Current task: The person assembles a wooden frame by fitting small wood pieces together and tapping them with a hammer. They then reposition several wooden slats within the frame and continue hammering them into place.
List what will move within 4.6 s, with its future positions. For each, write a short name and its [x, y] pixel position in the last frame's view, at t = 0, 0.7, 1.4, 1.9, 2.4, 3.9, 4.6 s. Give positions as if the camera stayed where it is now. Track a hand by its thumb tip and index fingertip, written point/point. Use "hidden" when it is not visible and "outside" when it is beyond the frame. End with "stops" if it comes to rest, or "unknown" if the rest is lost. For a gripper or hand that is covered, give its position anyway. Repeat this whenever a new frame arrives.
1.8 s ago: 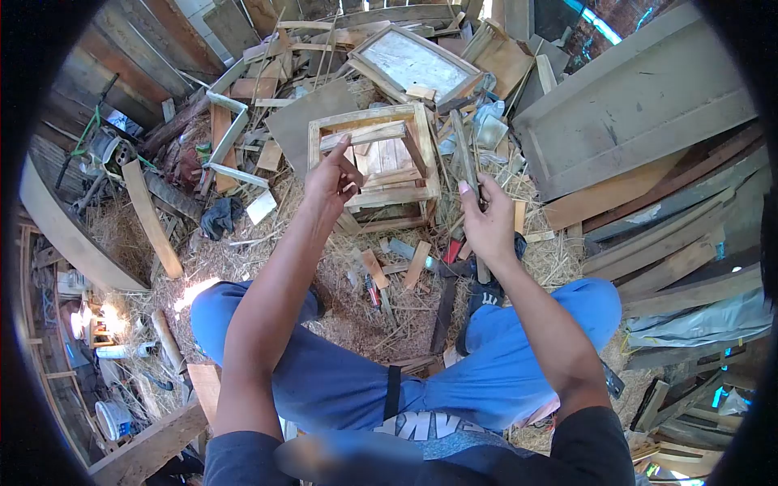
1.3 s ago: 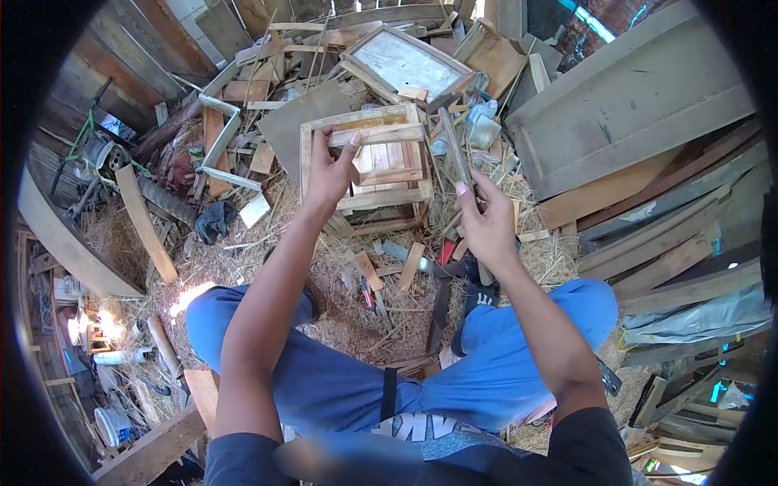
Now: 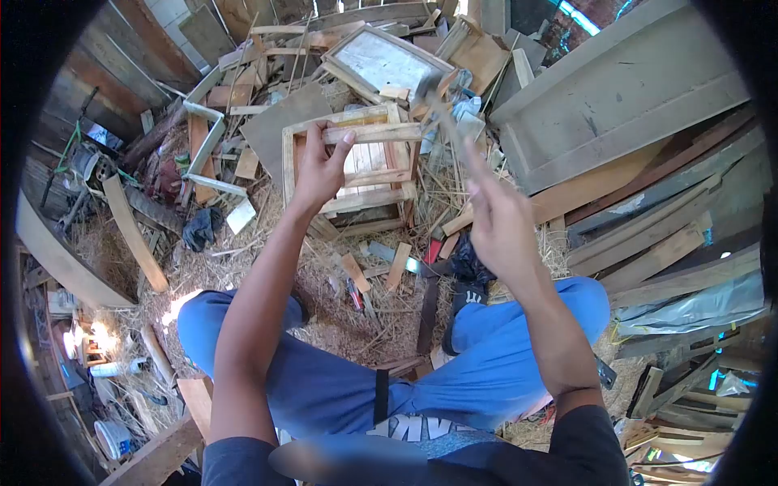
small rectangular wooden frame: [368, 156] [365, 158] [387, 153] [366, 137] [361, 139] [371, 146] [373, 149]
hammer with wooden handle: [468, 160] [450, 177] [468, 146] [446, 133] [445, 137] [459, 141] [460, 143]
left hand: [353, 128]/[339, 125] [349, 133]/[336, 128] [335, 88]/[333, 108] [301, 100]/[303, 80] [285, 101]/[289, 74] [295, 102]/[300, 79] [296, 102]/[305, 80]
right hand: [474, 191]/[465, 145] [466, 202]/[456, 161] [436, 134]/[448, 139] [426, 113]/[420, 128] [426, 112]/[415, 132] [433, 120]/[429, 124] [433, 122]/[430, 124]

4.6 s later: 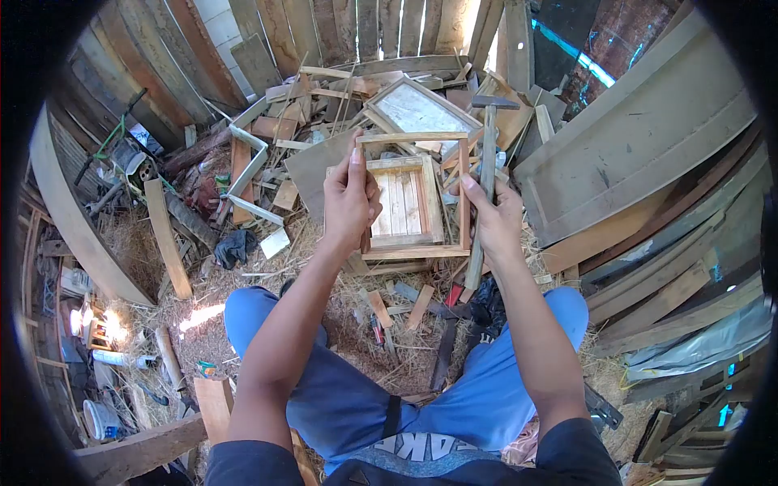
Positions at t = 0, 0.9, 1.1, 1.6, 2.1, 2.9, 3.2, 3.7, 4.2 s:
hammer with wooden handle: [485, 196] [483, 199] [483, 198] [486, 197] [487, 202] [480, 216] [480, 216] [478, 217] [479, 203]
left hand: [356, 149]/[362, 131] [373, 156]/[358, 127] [371, 155]/[351, 119] [371, 158]/[356, 124] [375, 162]/[364, 138] [368, 172]/[364, 160] [368, 173]/[365, 162] [366, 175]/[363, 165] [356, 145]/[357, 129]
right hand: [464, 178]/[461, 179] [464, 176]/[458, 178] [464, 176]/[457, 182] [466, 177]/[461, 181] [466, 171]/[461, 188] [467, 172]/[453, 196] [465, 174]/[452, 199] [463, 175]/[450, 196] [457, 181]/[453, 189]

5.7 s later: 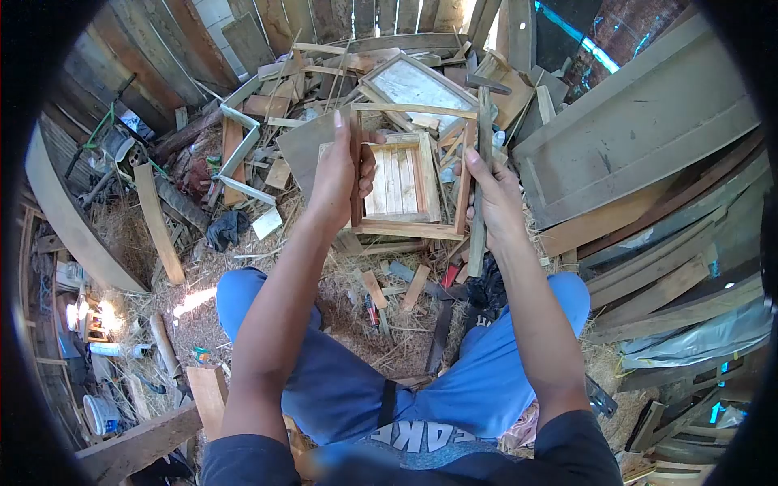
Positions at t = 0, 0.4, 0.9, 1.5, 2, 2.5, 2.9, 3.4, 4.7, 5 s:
small rectangular wooden frame: [411, 170] [407, 175] [406, 173] [415, 179] [410, 175] [410, 180] [399, 170] [387, 158] [389, 165] [385, 165]
hammer with wooden handle: [481, 176] [478, 176] [477, 175] [487, 175] [471, 173] [471, 179] [474, 173] [470, 180] stops
left hand: [339, 112]/[381, 144] [340, 112]/[361, 156] [341, 112]/[367, 154] [352, 129]/[374, 136] [350, 130]/[352, 113] [361, 136]/[359, 123] [347, 124]/[345, 113] [326, 121]/[323, 103] [347, 145]/[335, 110] [341, 147]/[333, 109]
right hand: [466, 149]/[459, 162] [459, 154]/[454, 167] [461, 149]/[455, 164] [468, 147]/[463, 164] [459, 153]/[451, 172] [461, 156]/[452, 176] [471, 147]/[455, 157] [459, 151]/[450, 163] [452, 160]/[449, 171] [448, 160]/[445, 169]

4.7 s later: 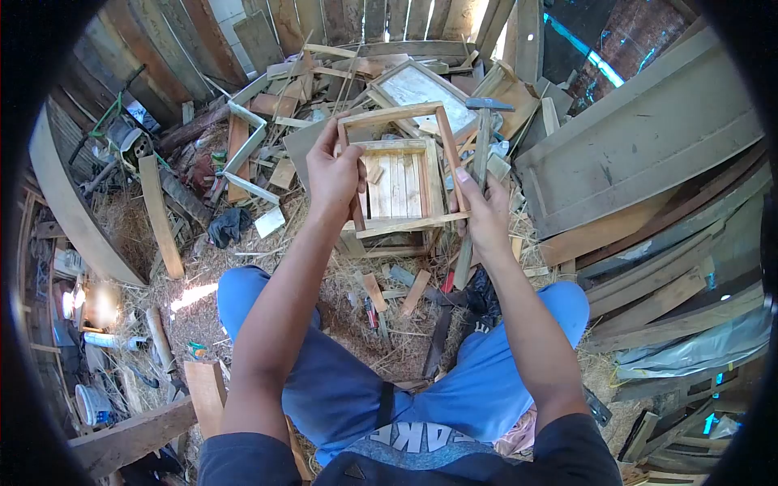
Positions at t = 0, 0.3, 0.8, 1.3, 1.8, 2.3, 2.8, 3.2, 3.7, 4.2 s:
small rectangular wooden frame: [400, 169] [396, 169] [402, 177] [396, 170] [392, 173] [388, 176] [393, 177] [353, 168] [329, 176] [356, 166]
hammer with wooden handle: [475, 191] [473, 190] [475, 192] [469, 194] [463, 191] [460, 189] [466, 192] [454, 195] [410, 204] [411, 209]
left hand: [359, 147]/[349, 112] [354, 149]/[348, 111] [358, 154]/[356, 120] [355, 142]/[348, 113] [344, 147]/[340, 128] [341, 148]/[344, 125] [351, 148]/[352, 125] [319, 138]/[305, 106] [285, 150]/[276, 113] [301, 135]/[294, 97]
right hand: [461, 167]/[457, 178] [458, 166]/[454, 175] [460, 171]/[457, 180] [462, 164]/[453, 174] [451, 163]/[445, 167] [435, 188]/[443, 166] [444, 188]/[450, 168] [444, 170]/[447, 174] [402, 188]/[409, 190] [425, 134]/[388, 142]

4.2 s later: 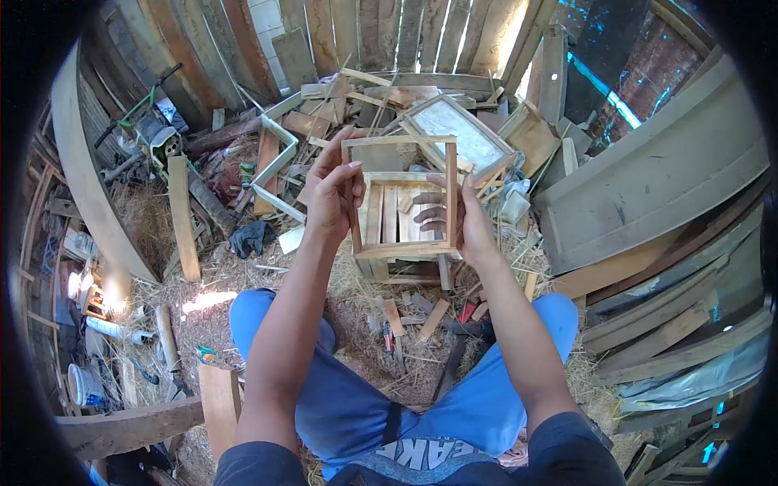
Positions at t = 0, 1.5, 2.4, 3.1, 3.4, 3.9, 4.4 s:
small rectangular wooden frame: [402, 197] [465, 198] [453, 187] [424, 221] stops
left hand: [356, 162]/[350, 125] [430, 171]/[422, 147] [409, 180]/[413, 171] [394, 201]/[390, 197] [393, 216]/[391, 209] [392, 200]/[387, 213] [396, 248]/[385, 260]
right hand: [467, 173]/[430, 177] [516, 178]/[493, 192] [511, 187]/[492, 189] [457, 213]/[462, 208] [452, 220]/[457, 216] [458, 217]/[462, 214] [482, 268]/[487, 263]

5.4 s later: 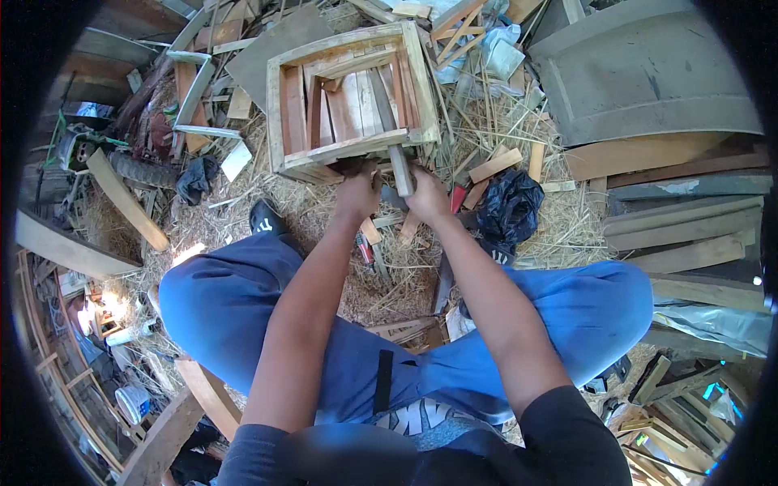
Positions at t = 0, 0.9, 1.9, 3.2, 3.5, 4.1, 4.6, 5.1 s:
short reddish-brown wooden slat: hidden hidden [489, 163] [388, 98] stops
left hand: [378, 174]/[374, 161] [375, 167]/[368, 165] [346, 204]/[342, 196] [388, 139]/[387, 115] [392, 134]/[393, 109] [383, 139]/[388, 109] [383, 143]/[388, 113] [386, 143]/[388, 115]
right hand: [399, 179]/[407, 159] [385, 155]/[393, 151] [519, 125]/[524, 113] [394, 57]/[375, 46] [401, 40]/[382, 30] [405, 60]/[391, 50] [403, 60]/[386, 49] [410, 48]/[393, 37]

